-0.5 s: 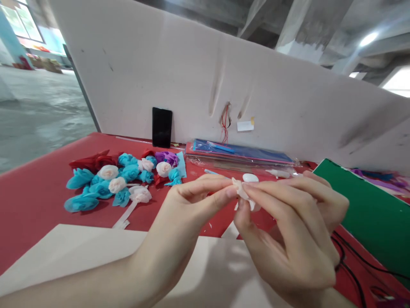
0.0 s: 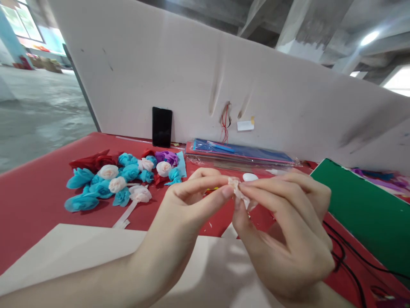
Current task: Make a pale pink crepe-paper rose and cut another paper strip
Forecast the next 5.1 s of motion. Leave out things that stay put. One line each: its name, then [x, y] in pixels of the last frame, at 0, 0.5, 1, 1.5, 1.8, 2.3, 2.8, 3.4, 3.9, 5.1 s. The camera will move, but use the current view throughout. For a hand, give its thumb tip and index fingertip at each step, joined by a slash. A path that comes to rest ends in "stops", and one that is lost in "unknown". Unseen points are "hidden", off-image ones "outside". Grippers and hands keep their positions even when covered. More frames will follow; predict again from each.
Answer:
pale pink crepe-paper rose: [241, 192] [245, 188] [237, 188] [236, 189] [235, 188] [231, 187] [235, 192] [234, 188] [233, 186] [242, 201]
left hand: [239, 185]/[238, 193] [243, 187]/[248, 202] [238, 180]/[243, 198] [239, 180]/[240, 187] [237, 180]/[241, 198] [233, 177]/[239, 197] [236, 181]/[240, 196] [235, 178]/[239, 193] [232, 178]/[237, 198] [241, 189]/[250, 209]
right hand: [245, 196]/[239, 194] [242, 192]/[240, 195] [234, 191]/[229, 184] [232, 187]/[227, 186] [234, 189]/[227, 186] [241, 182]/[238, 183] [242, 180]/[239, 185] [244, 179]/[241, 184] [233, 190]/[236, 184] [237, 197]/[235, 203]

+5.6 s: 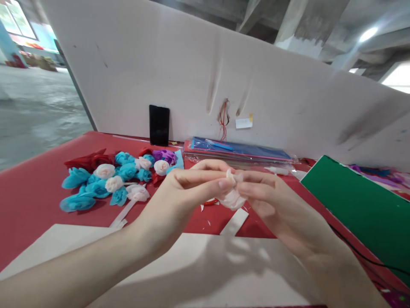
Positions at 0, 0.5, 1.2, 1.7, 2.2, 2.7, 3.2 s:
pale pink crepe-paper rose: [233, 193] [230, 193] [230, 208] [230, 199] stops
left hand: [235, 179]/[239, 197] [235, 177]/[242, 193] [238, 194]/[244, 202] [235, 182]/[237, 191] [236, 183]/[240, 191] [235, 176]/[234, 188] [237, 182]/[237, 198]
right hand: [234, 183]/[231, 185] [245, 197]/[242, 200] [234, 207]/[236, 218] [249, 196]/[245, 205] [243, 202]/[238, 212] [241, 204]/[244, 209] [240, 205]/[239, 214]

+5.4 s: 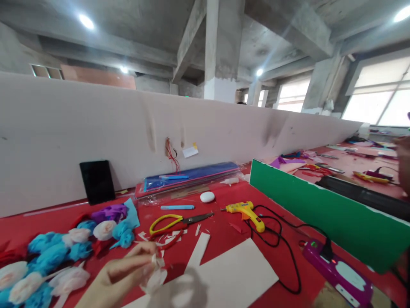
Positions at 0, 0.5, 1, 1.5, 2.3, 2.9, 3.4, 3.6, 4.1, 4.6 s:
pale pink crepe-paper rose: [156, 275] [159, 305] [156, 295] [156, 296] [180, 268] [183, 269] [178, 267] [176, 270] [176, 275] [175, 275]
yellow hot glue gun: [246, 212] [246, 211] [248, 210] [232, 213] [219, 203] [210, 207] [216, 201] [229, 207] [239, 215] [238, 214]
left hand: [161, 258]/[154, 268] [165, 293]/[158, 306] [160, 281]/[158, 291] [157, 277]/[157, 289] [184, 255]/[183, 270] [184, 259]/[187, 270] [178, 255]/[178, 269] [174, 259]/[172, 274] [176, 259]/[177, 270] [176, 258]/[177, 268]

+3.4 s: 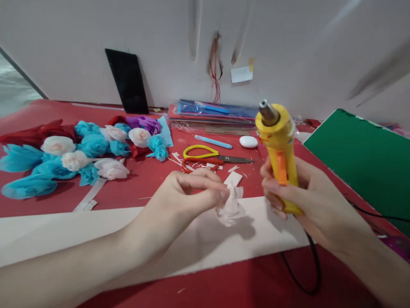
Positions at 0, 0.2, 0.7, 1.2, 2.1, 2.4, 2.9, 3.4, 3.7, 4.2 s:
pale pink crepe-paper rose: [229, 208] [223, 209] [222, 213] stops
yellow hot glue gun: [279, 147] [289, 162] [295, 175] [295, 174] [301, 172] [304, 176] [304, 176] [305, 175] [306, 173] [304, 176]
left hand: [228, 194]/[232, 213] [219, 195]/[220, 213] [222, 196]/[224, 209] [222, 195]/[225, 207] [221, 194]/[220, 211] [223, 196]/[223, 211] [223, 195]/[219, 213] [221, 197]/[223, 210] [222, 194]/[219, 211] [222, 193]/[218, 212]
right hand: [252, 186]/[266, 178] [261, 192]/[279, 176] [281, 190]/[299, 193] [283, 189]/[305, 197] [284, 190]/[304, 196] [286, 191]/[312, 197] [288, 192]/[316, 198] [287, 190]/[315, 196] [287, 190]/[315, 194] [286, 192]/[314, 199]

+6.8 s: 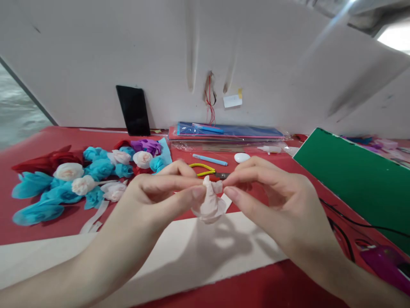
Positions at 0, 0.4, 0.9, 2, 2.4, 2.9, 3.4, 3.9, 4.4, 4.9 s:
pale pink crepe-paper rose: [211, 203] [212, 204] [211, 203] [210, 200] [213, 201] [213, 203] [211, 211] [209, 201] [222, 182] [221, 184]
left hand: [206, 186]/[210, 210] [210, 189]/[215, 210] [211, 189]/[215, 209] [208, 189]/[216, 211] [198, 195]/[239, 195] [214, 194]/[238, 214] [214, 198]/[215, 225] [213, 187]/[219, 209] [206, 184]/[209, 172] [216, 184]/[213, 212]
right hand: [227, 190]/[223, 194] [224, 195]/[225, 204] [217, 203]/[221, 209] [211, 192]/[221, 202] [218, 189]/[223, 191] [216, 194]/[213, 182] [208, 202]/[226, 197] [213, 194]/[204, 183] [218, 188]/[214, 180] [228, 188]/[211, 172]

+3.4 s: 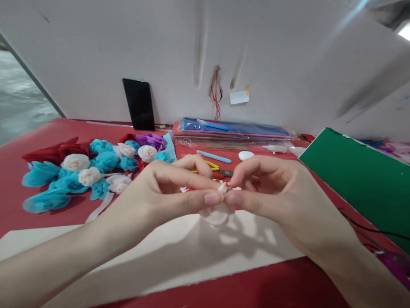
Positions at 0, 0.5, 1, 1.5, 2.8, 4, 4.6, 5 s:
pale pink crepe-paper rose: [218, 208] [216, 198] [230, 178] [229, 181] [223, 188] [203, 156] [225, 149] [218, 160]
left hand: [221, 195]/[222, 222] [220, 183]/[227, 206] [213, 180]/[216, 167] [223, 180]/[219, 208] [207, 179]/[221, 190] [206, 169]/[202, 203] [215, 177]/[221, 167] [209, 175]/[216, 152]
right hand: [215, 198]/[234, 194] [220, 190]/[211, 179] [224, 185]/[221, 176] [236, 185]/[220, 167] [233, 194]/[231, 173] [223, 179]/[217, 184] [224, 169]/[223, 168] [217, 180]/[220, 182]

